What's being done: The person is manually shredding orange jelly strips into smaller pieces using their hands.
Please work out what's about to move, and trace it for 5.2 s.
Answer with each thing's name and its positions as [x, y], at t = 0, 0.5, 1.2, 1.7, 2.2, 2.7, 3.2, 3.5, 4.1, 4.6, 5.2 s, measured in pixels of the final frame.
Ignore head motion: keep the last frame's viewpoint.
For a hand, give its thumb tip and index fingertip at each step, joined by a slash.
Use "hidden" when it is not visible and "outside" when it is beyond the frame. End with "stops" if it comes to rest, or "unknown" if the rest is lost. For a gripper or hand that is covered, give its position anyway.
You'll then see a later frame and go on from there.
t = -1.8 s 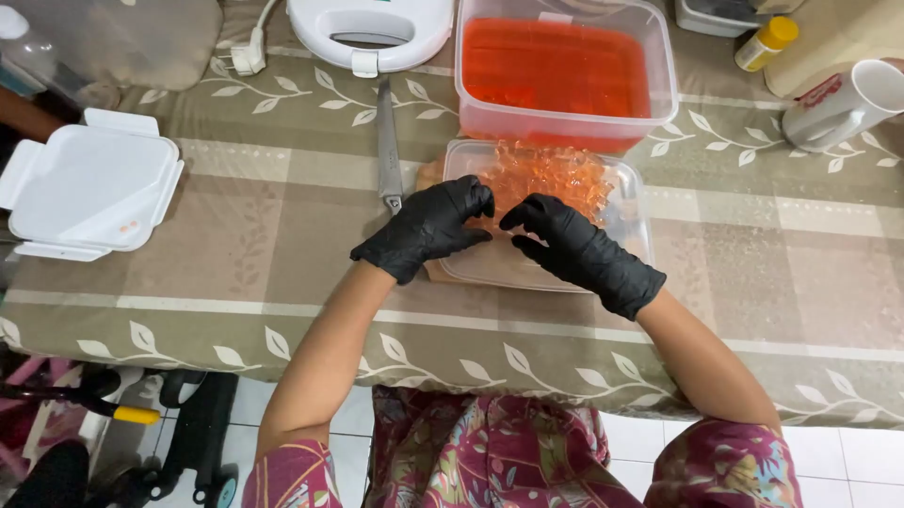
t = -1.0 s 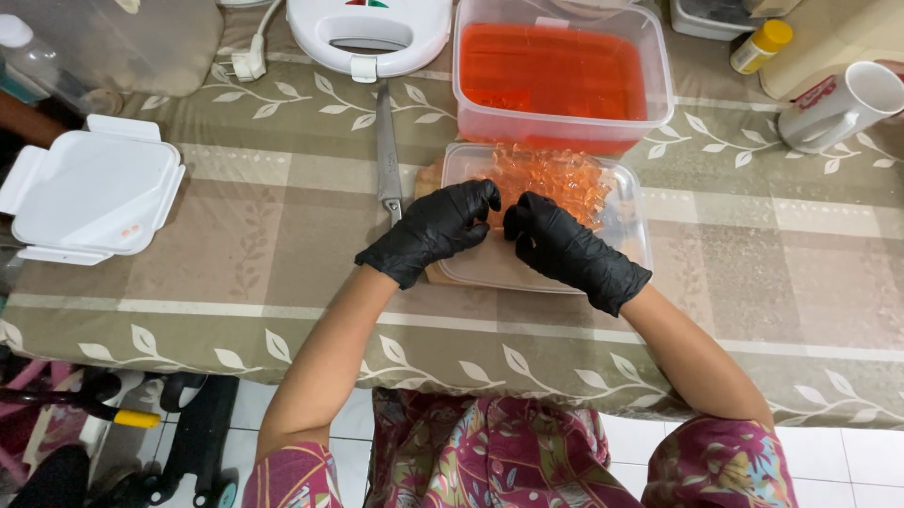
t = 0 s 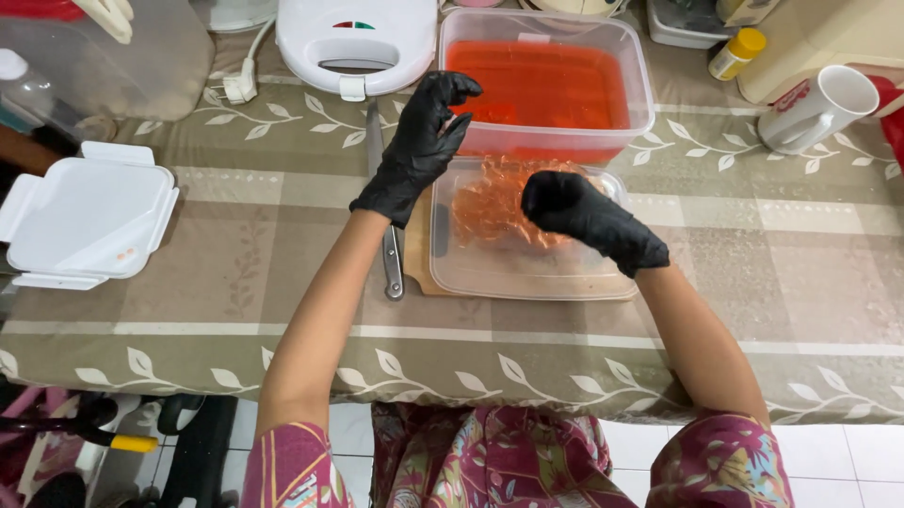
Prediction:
small orange jelly piece: hidden hidden hidden [479, 230] [483, 205] [478, 85] hidden hidden hidden hidden hidden
left hand: [465, 111]/[476, 90] [472, 221]/[473, 207] [474, 239]/[486, 206] [475, 243]/[488, 203] [478, 211]/[491, 188] [478, 83]/[480, 73] [480, 97]/[489, 83] [481, 198]/[487, 187] [494, 243]/[501, 208] [494, 243]/[510, 212] [497, 241]/[509, 215]
right hand: [528, 216]/[531, 214] [521, 91]/[511, 75] [570, 247]/[559, 229] [551, 246]/[550, 227] [553, 248]/[548, 234] [563, 245]/[549, 233] [559, 169]/[554, 154] [526, 92]/[519, 78] [558, 230]/[537, 214] [542, 244]/[534, 229] [544, 244]/[534, 234]

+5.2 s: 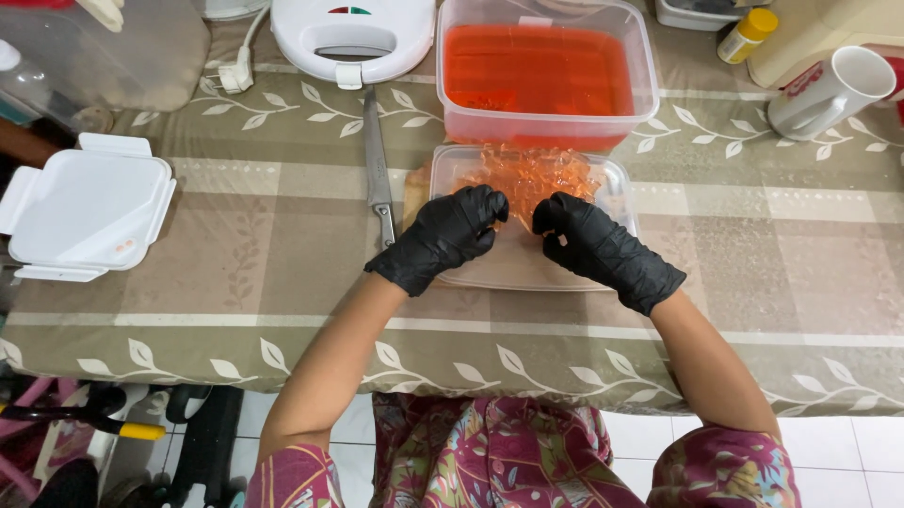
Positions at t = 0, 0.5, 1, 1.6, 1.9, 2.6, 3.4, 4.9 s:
small orange jelly piece: [497, 226] [487, 101] hidden hidden hidden hidden hidden hidden
left hand: [497, 233]/[509, 205] [480, 101]/[489, 97] [479, 156]/[484, 149] [495, 205]/[498, 169] [496, 197]/[496, 174] [495, 193]/[494, 157] [485, 176]/[493, 169] [469, 186]/[475, 157]
right hand: [545, 235]/[535, 225] [557, 205]/[552, 201] [529, 84]/[517, 60] [550, 186]/[539, 168] [546, 197]/[537, 183] [542, 195]/[534, 184] [514, 90]/[505, 71] [517, 200]/[505, 190]

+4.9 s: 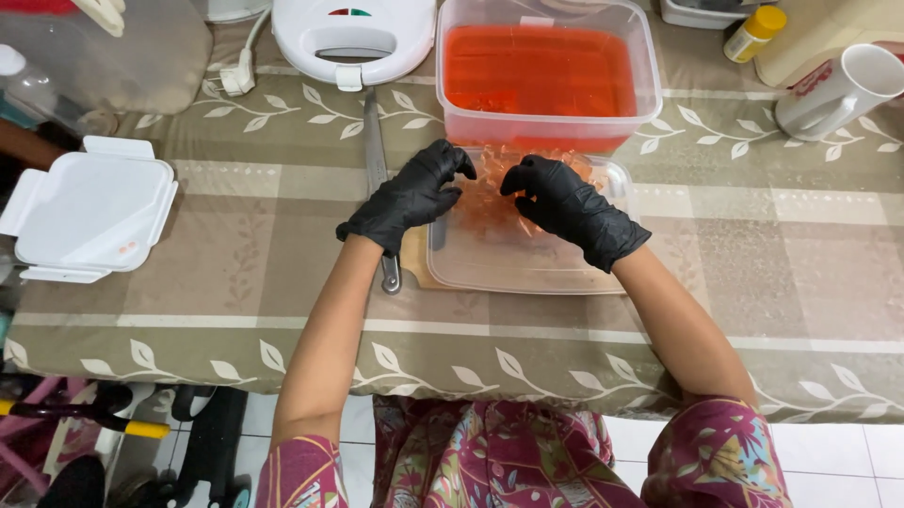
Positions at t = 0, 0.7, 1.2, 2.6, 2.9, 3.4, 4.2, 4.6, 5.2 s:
small orange jelly piece: hidden hidden hidden hidden hidden [486, 166] [473, 139] [475, 103] hidden
left hand: [467, 187]/[473, 158] [471, 183]/[472, 155] [458, 188]/[470, 177] [484, 170]/[490, 150] [491, 174]/[490, 138] [480, 175]/[493, 152] [470, 140]/[476, 124] [473, 102]/[479, 86] [458, 123]/[485, 113]
right hand: [516, 200]/[503, 191] [525, 173]/[517, 147] [510, 105]/[501, 90] [541, 172]/[536, 161] [542, 167]/[535, 149] [559, 145]/[548, 133] [515, 75]/[509, 61] [537, 157]/[532, 138] [528, 212]/[510, 198]

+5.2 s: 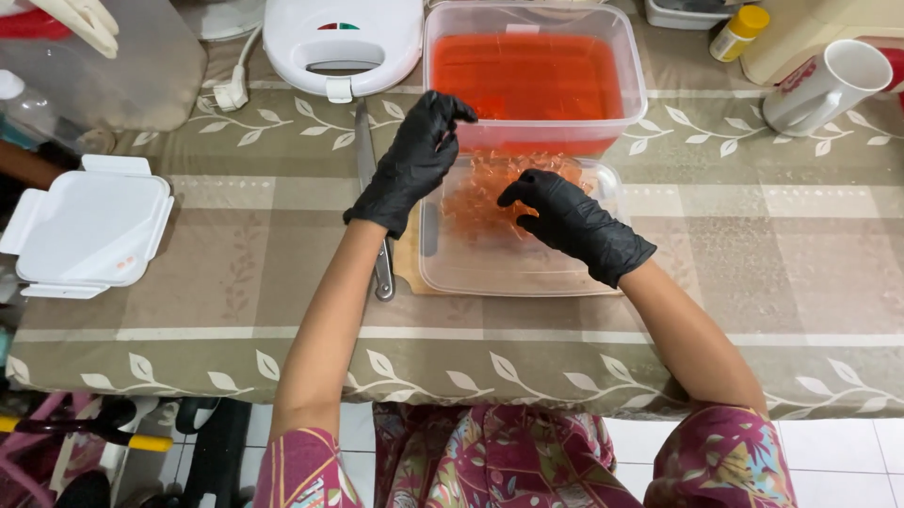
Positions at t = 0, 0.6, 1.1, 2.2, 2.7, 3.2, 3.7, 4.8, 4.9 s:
left hand: [444, 132]/[471, 121] [460, 208]/[464, 169] [467, 200]/[465, 168] [452, 201]/[465, 185] [452, 194]/[470, 184] [465, 170]/[456, 137] [458, 85]/[464, 74] [452, 214]/[452, 194] [456, 209]/[453, 191]
right hand: [519, 216]/[501, 203] [514, 215]/[507, 208] [510, 215]/[501, 205] [510, 92]/[500, 82] [500, 86]/[483, 74] [516, 186]/[505, 176] [513, 227]/[502, 215] [519, 206]/[515, 190] [518, 206]/[520, 184]

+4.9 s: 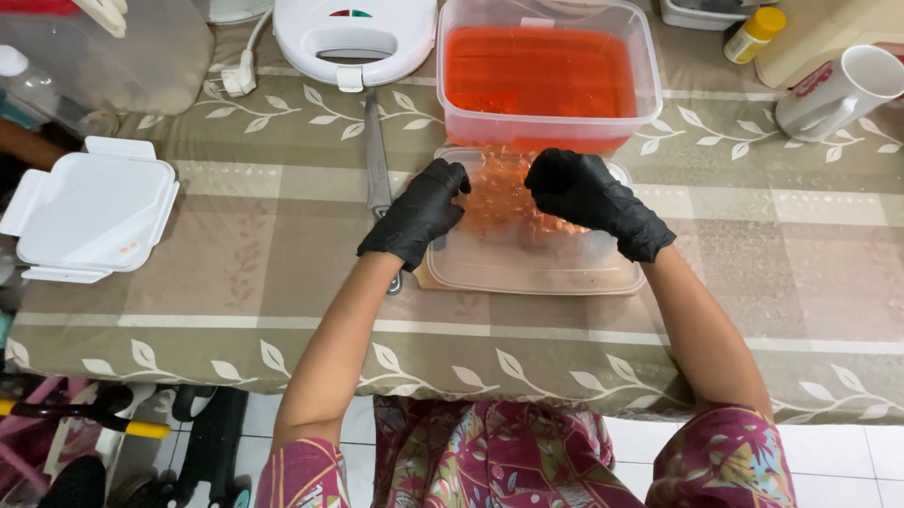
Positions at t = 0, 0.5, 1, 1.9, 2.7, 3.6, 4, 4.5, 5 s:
small orange jelly piece: hidden hidden hidden hidden hidden [475, 177] [479, 164] [486, 130] [488, 87]
left hand: [466, 206]/[464, 187] [460, 203]/[469, 195] [458, 186]/[469, 179] [478, 87]/[492, 80] [472, 192]/[476, 177] [466, 178]/[477, 172] [474, 164]/[478, 159] [478, 132]/[485, 125] [482, 89]/[496, 76]
right hand: [531, 205]/[533, 182] [535, 94]/[524, 79] [535, 116]/[530, 98] [547, 186]/[537, 178] [548, 179]/[544, 165] [544, 111]/[539, 93] [504, 84]/[498, 72] [552, 173]/[542, 163] [566, 217]/[549, 201]

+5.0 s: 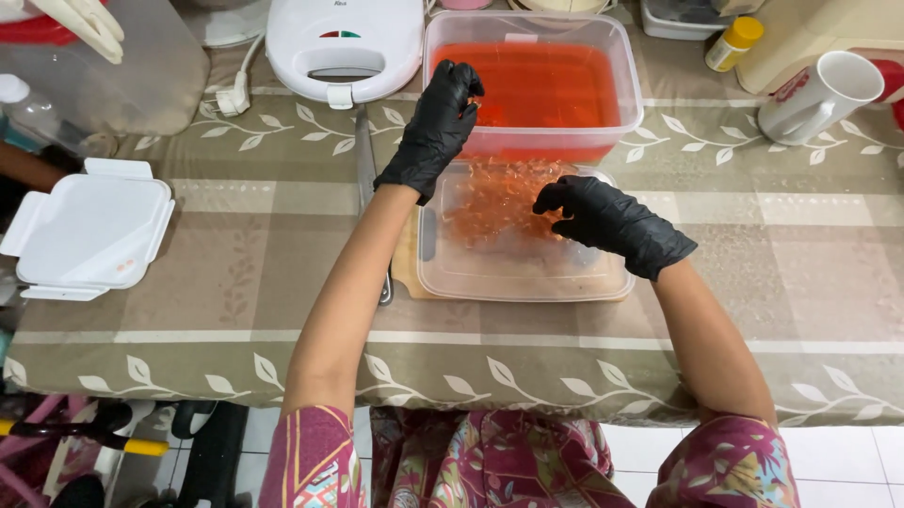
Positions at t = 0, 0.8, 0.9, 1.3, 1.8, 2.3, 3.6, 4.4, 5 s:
left hand: [467, 103]/[480, 91] [498, 186]/[496, 174] [490, 222]/[486, 204] [484, 240]/[489, 210] [470, 240]/[480, 232] [460, 235]/[482, 223] [466, 100]/[472, 89] [478, 221]/[475, 192] [480, 218]/[481, 185]
right hand: [554, 226]/[537, 211] [544, 214]/[540, 204] [552, 209]/[546, 201] [556, 195]/[542, 179] [513, 111]/[505, 106] [498, 110]/[488, 102] [525, 244]/[508, 243] [519, 209]/[511, 203] [490, 212]/[484, 205]

